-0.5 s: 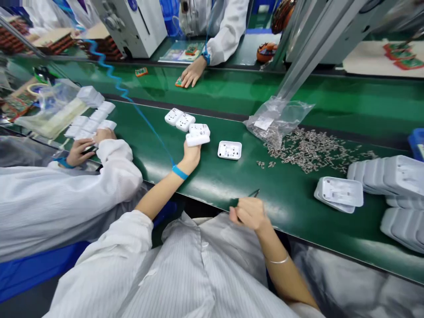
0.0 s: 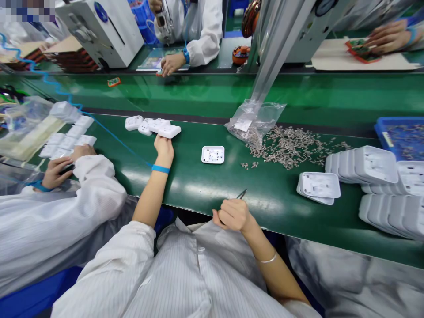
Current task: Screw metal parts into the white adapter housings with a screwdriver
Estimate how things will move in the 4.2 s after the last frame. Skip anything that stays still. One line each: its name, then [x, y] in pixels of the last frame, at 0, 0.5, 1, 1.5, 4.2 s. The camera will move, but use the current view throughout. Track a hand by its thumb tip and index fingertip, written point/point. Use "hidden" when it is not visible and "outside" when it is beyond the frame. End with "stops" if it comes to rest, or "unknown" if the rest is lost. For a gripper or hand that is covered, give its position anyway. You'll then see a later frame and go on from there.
white adapter housing: [213, 155] [217, 153] [193, 130] [182, 130] [182, 130]
white adapter housing: [321, 185] [321, 185] [321, 185] [321, 185] [222, 164]
left hand: [165, 133]/[160, 127] [230, 163]/[231, 153] [197, 136]/[191, 132] [233, 155]/[231, 145] [229, 178]/[225, 172]
right hand: [215, 209]/[225, 221] [215, 208]/[225, 220] [209, 207]/[220, 217] [201, 208]/[207, 209] unknown

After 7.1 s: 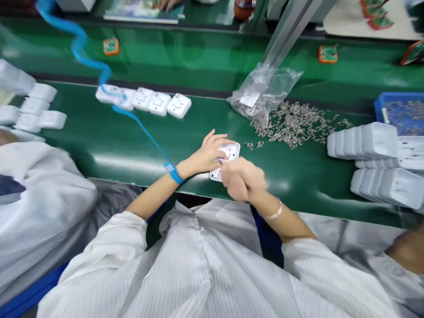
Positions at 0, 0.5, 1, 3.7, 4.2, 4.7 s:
thin black screwdriver: [240, 170] [249, 183] [252, 183] hidden [258, 176] [260, 180]
white adapter housing: [217, 173] [205, 116] [190, 108] hidden hidden hidden
white adapter housing: [229, 152] [215, 124] [207, 115] hidden hidden [208, 112]
left hand: [228, 165]/[228, 161] [210, 119]/[205, 119] [200, 122]/[190, 109] unknown

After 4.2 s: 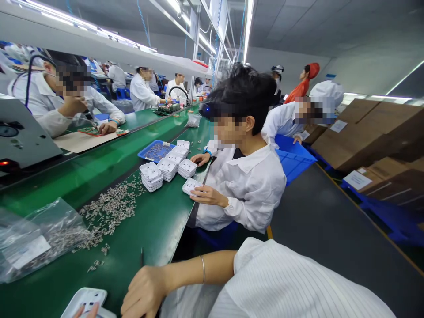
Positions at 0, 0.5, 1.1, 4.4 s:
thin black screwdriver: [142, 262] [144, 264] [137, 271] outside
right hand: outside outside/[144, 302] [140, 298]/[154, 297] outside/[78, 292]

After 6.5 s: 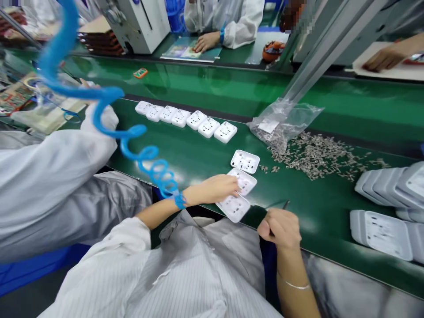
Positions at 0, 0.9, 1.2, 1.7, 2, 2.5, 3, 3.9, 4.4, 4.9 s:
thin black screwdriver: [284, 208] [276, 204] [278, 205] [280, 205] [280, 207] [313, 252] [334, 279] [292, 237] [261, 159] hidden
white adapter housing: [245, 161] [245, 161] [245, 161] [175, 147] [165, 130] hidden hidden [161, 128] stops
white adapter housing: [243, 182] [151, 125] stops
white adapter housing: [234, 206] [138, 120] stops
white adapter housing: hidden hidden hidden hidden hidden [403, 243] [354, 225] [244, 174] stops
white adapter housing: hidden hidden hidden hidden hidden [413, 239] [359, 220] [246, 197] stops
left hand: [235, 192]/[233, 190] [144, 121]/[143, 116] [239, 174]/[248, 148] [184, 150]/[173, 145] [178, 141]/[170, 136] [286, 202]/[302, 198] [327, 228]/[364, 240] [237, 210]/[243, 210] [239, 173]/[244, 158] [240, 175]/[244, 165]
right hand: [264, 221]/[269, 234] [245, 204]/[250, 216] [247, 203]/[252, 215] [249, 205]/[255, 219] [247, 205]/[253, 218] [286, 281]/[289, 291] [303, 296]/[303, 309] [310, 296]/[289, 276] [291, 130]/[280, 142] [252, 137]/[246, 155]

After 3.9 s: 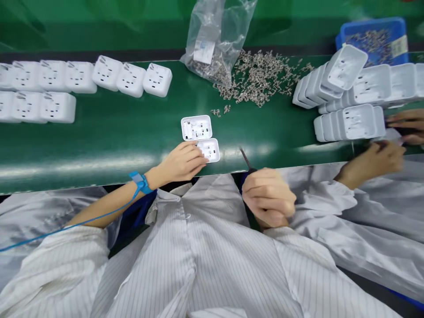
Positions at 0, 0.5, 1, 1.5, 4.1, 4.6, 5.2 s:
thin black screwdriver: [250, 168] [201, 99] hidden hidden [201, 165] [203, 160] [232, 164]
white adapter housing: [197, 127] [198, 128] [197, 130] [196, 129] [129, 116] [121, 113] [106, 109]
white adapter housing: [207, 150] [207, 151] [207, 151] [207, 151] [105, 101] [94, 104] [75, 110]
left hand: [202, 167]/[208, 164] [192, 128]/[191, 110] [194, 130]/[194, 119] [200, 152]/[206, 127] [93, 111]/[99, 116] unknown
right hand: [270, 209]/[255, 199] [215, 31]/[215, 67] [175, 68]/[185, 102] unknown

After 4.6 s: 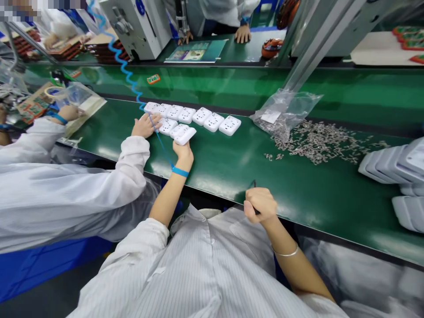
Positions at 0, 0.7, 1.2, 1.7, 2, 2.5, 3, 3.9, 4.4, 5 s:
thin black screwdriver: [254, 187] [275, 206] [337, 256] [373, 261] [409, 292] hidden hidden [302, 197] [298, 207] hidden
white adapter housing: hidden hidden outside [370, 182] [364, 184] [361, 179] [246, 162] [241, 141] stops
white adapter housing: hidden hidden hidden [411, 222] [411, 222] [394, 212] [259, 184] [248, 159] [246, 160] [244, 162]
white adapter housing: hidden hidden hidden outside outside [406, 206] [264, 179] [283, 167] [266, 191] [273, 195]
white adapter housing: hidden hidden hidden [421, 220] [421, 220] [400, 210] [262, 181] [281, 171] [279, 174] [278, 171]
right hand: [244, 201]/[255, 214] [238, 226]/[255, 230] [285, 261]/[317, 285] [330, 258]/[342, 283] [404, 265]/[386, 267] [385, 233]/[407, 218] [255, 208]/[263, 190] [285, 184]/[284, 183] [289, 195]/[281, 184] [289, 194]/[275, 180]

